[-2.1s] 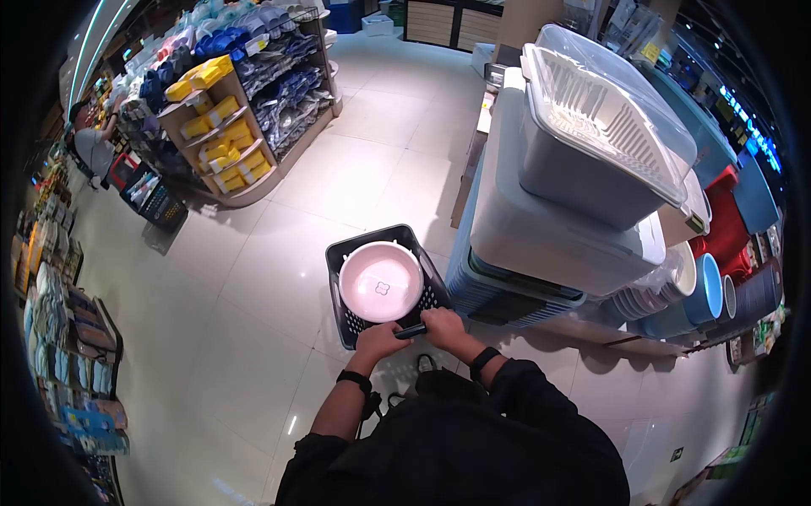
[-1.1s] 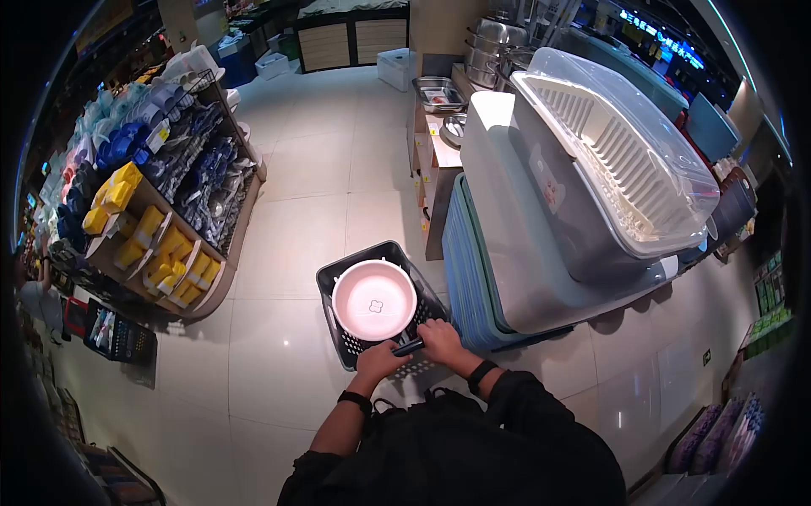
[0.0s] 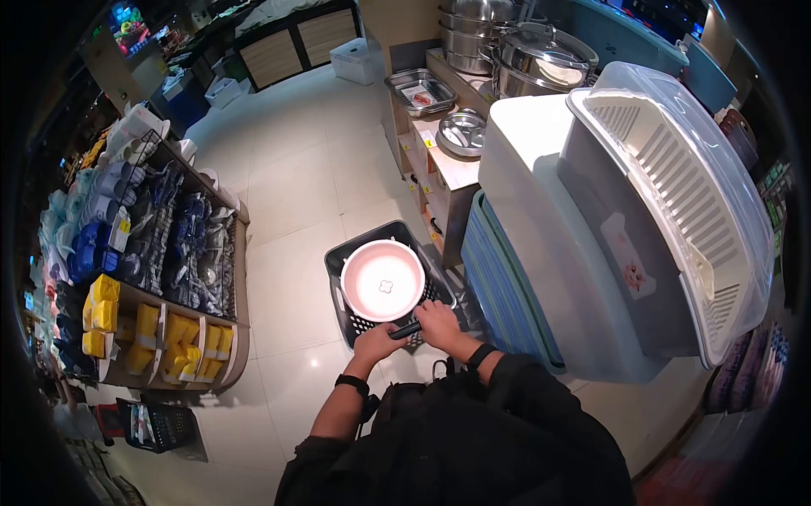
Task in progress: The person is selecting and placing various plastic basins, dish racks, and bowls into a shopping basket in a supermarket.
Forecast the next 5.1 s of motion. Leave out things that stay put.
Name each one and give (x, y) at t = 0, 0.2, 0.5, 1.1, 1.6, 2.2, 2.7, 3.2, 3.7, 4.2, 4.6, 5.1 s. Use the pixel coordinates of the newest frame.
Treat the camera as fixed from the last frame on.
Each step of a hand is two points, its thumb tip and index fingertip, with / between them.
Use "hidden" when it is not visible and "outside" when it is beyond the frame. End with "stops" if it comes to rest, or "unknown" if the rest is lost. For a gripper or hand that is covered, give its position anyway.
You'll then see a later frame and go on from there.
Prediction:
black wheeled shopping basket with pink basin: (385, 283) (385, 271) (379, 254) (375, 238) (385, 246) stops
left hand: (409, 339)/(395, 331) (401, 316)/(388, 311) (391, 290)/(379, 284) (376, 262)/(366, 257) (421, 161)/(435, 175) (487, 142)/(496, 155) (490, 143)/(496, 155) (534, 68)/(573, 95) (566, 110)/(584, 122) (562, 109)/(583, 122) (482, 101)/(498, 113) (495, 99)/(512, 107)
right hand: (422, 325)/(420, 313) (415, 307)/(414, 293) (405, 281)/(404, 264) (486, 328)/(504, 319) (578, 384)/(579, 380) (629, 377)/(630, 365) (616, 401)/(618, 386) (696, 367)/(701, 350) unknown

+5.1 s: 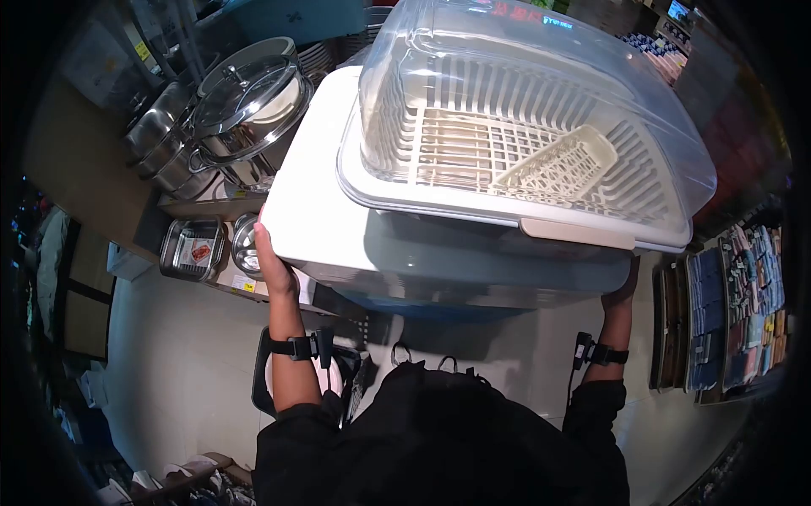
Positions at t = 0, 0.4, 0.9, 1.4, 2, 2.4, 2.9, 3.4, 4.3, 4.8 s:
black wheeled shopping basket with pink basin: (324, 378) (324, 378) (324, 378) (324, 378) (307, 383) (304, 384) (295, 382) (278, 380) (251, 377) (227, 368)
left hand: (253, 222)/(272, 201) (255, 238)/(277, 216) (318, 263)/(329, 266) (302, 327)/(311, 322) (353, 434)/(343, 423) (350, 417)/(350, 418) (335, 408)/(334, 411) (307, 405)/(302, 405) (263, 399)/(264, 399) (228, 391)/(229, 392)
right hand: (638, 249)/(617, 232) (632, 255)/(618, 239) (575, 286)/(556, 277) (520, 340)/(504, 343) (372, 412)/(366, 382) (350, 422)/(332, 396) (337, 408)/(313, 386) (304, 395)/(287, 382) (261, 385)/(244, 374) (229, 382)/(213, 367)

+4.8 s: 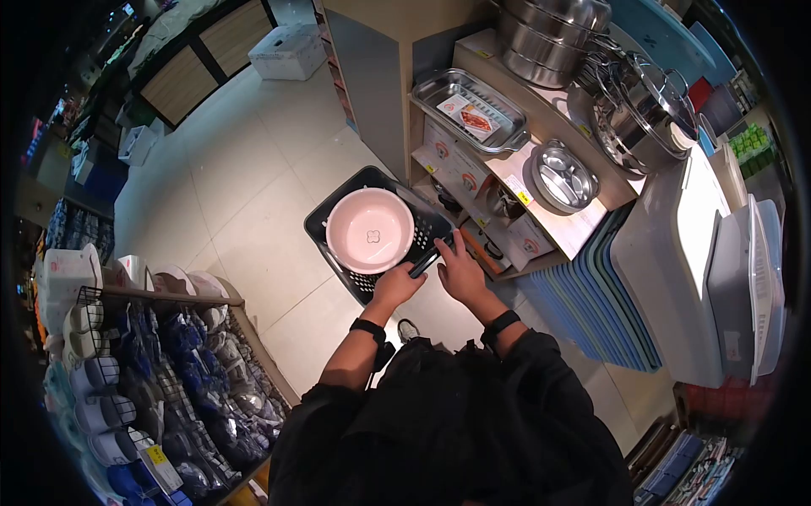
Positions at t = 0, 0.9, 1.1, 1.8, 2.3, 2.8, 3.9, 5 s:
black wheeled shopping basket with pink basin: (376, 234) (360, 204) (357, 195) (360, 182) stops
left hand: (425, 272)/(413, 271) (389, 231)/(376, 226) (383, 221)/(370, 217) (476, 157)/(476, 139) (549, 153)/(531, 151) (556, 154)/(547, 156) (418, 79)/(408, 83) (424, 74)/(423, 78)
right hand: (442, 266)/(439, 238) (417, 226)/(406, 197) (412, 219)/(406, 187) (553, 220)/(559, 218) (592, 202)/(597, 208) (590, 193)/(590, 203) (533, 133)/(540, 139) (535, 131)/(542, 141)

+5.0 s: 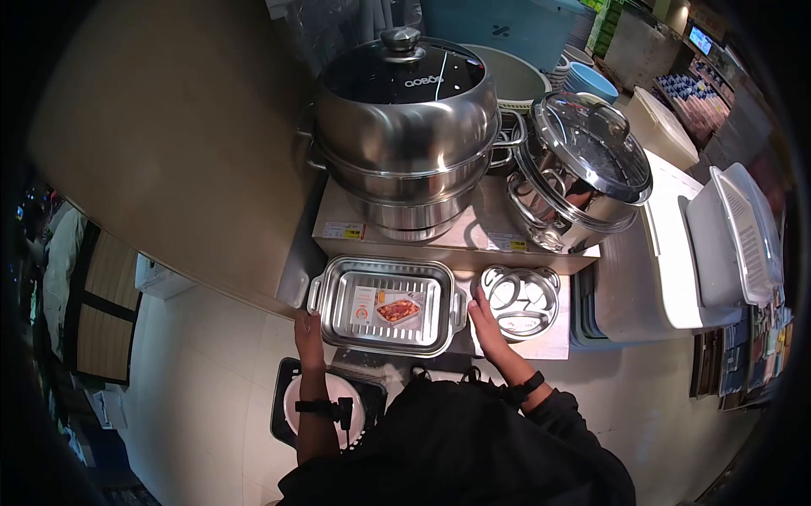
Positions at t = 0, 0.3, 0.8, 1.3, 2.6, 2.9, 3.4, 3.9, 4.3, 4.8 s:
black wheeled shopping basket with pink basin: (329, 402) (329, 402) (329, 402) (329, 402) (329, 402) (329, 402) (329, 402) (329, 402) (325, 426) (330, 431)
left hand: (314, 310)/(315, 308) (321, 258)/(310, 246) (312, 187)/(322, 176) (312, 167)/(326, 156) (514, 197)/(511, 189) (536, 193)/(542, 186) (434, 318)/(417, 300) (353, 430)/(333, 413) (369, 470)/(360, 462) (372, 464)/(365, 460)
right hand: (471, 299)/(477, 286) (490, 262)/(496, 237) (492, 187)/(493, 176) (494, 165)/(484, 161) (631, 225)/(618, 213) (635, 221)/(619, 208) (578, 333)/(574, 311) (424, 440)/(421, 415) (380, 463)/(359, 443) (387, 459)/(365, 443)

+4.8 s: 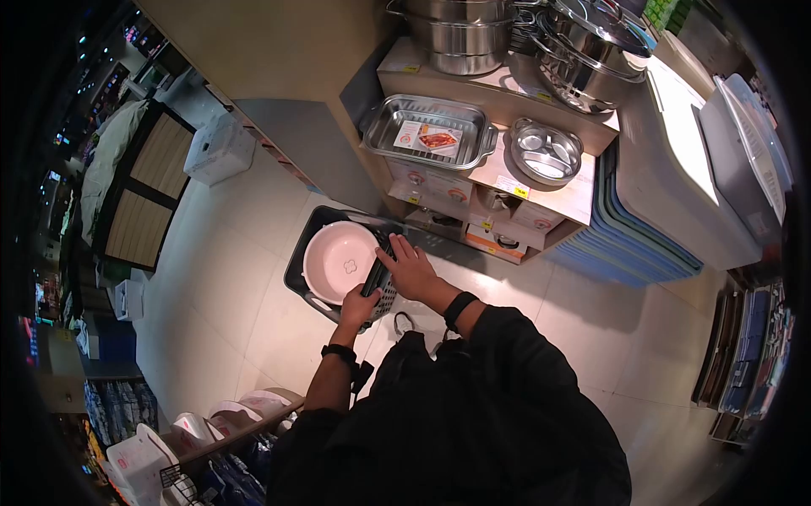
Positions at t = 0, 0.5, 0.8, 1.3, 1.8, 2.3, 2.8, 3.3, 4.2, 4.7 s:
black wheeled shopping basket with pink basin: (346, 266) (331, 261) (318, 253) (310, 244) (304, 236) (295, 231) (286, 224) stops
left hand: (379, 288)/(373, 287) (359, 281)/(356, 280) (340, 271)/(338, 270) (326, 261)/(322, 261) (311, 255)/(309, 257) (298, 246)/(297, 249) (285, 236)/(284, 242) (286, 207)/(278, 187) (369, 132)/(377, 136) (319, 163)/(315, 157)
right hand: (396, 277)/(379, 245) (373, 266)/(357, 241) (351, 261)/(337, 234) (336, 255)/(324, 225) (325, 246)/(307, 219) (310, 239)/(295, 211) (295, 228)/(283, 202) (385, 206)/(408, 188) (475, 153)/(493, 162) (453, 177)/(470, 169)

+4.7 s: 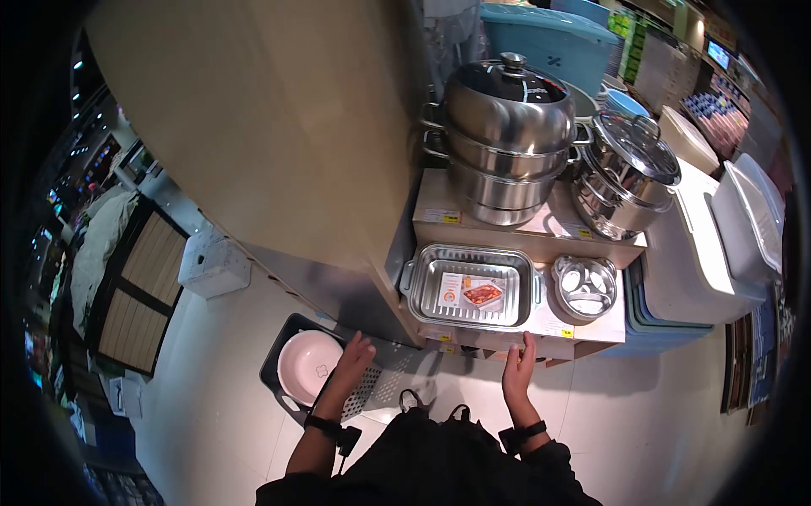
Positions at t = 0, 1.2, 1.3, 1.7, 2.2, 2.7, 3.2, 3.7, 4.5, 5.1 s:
black wheeled shopping basket with pink basin: (318, 369) (312, 370) (312, 371) (307, 366) (293, 361) (279, 355) (264, 346) (254, 340) (242, 332) (235, 316)
left hand: (372, 346)/(359, 329) (329, 402)/(326, 403) (328, 402)/(324, 404) (321, 398)/(317, 400) (306, 386)/(302, 387) (285, 370)/(284, 372) (269, 357)/(269, 359) (251, 354)/(246, 353) (235, 344)/(233, 343) (216, 337)/(216, 332)
right hand: (514, 344)/(526, 330) (326, 397)/(319, 380) (326, 390)/(319, 376) (322, 380)/(316, 371) (309, 367)/(304, 361) (291, 352)/(287, 347) (271, 339)/(267, 335) (255, 337)/(249, 330) (240, 330)/(236, 321) (222, 324)/(221, 318)

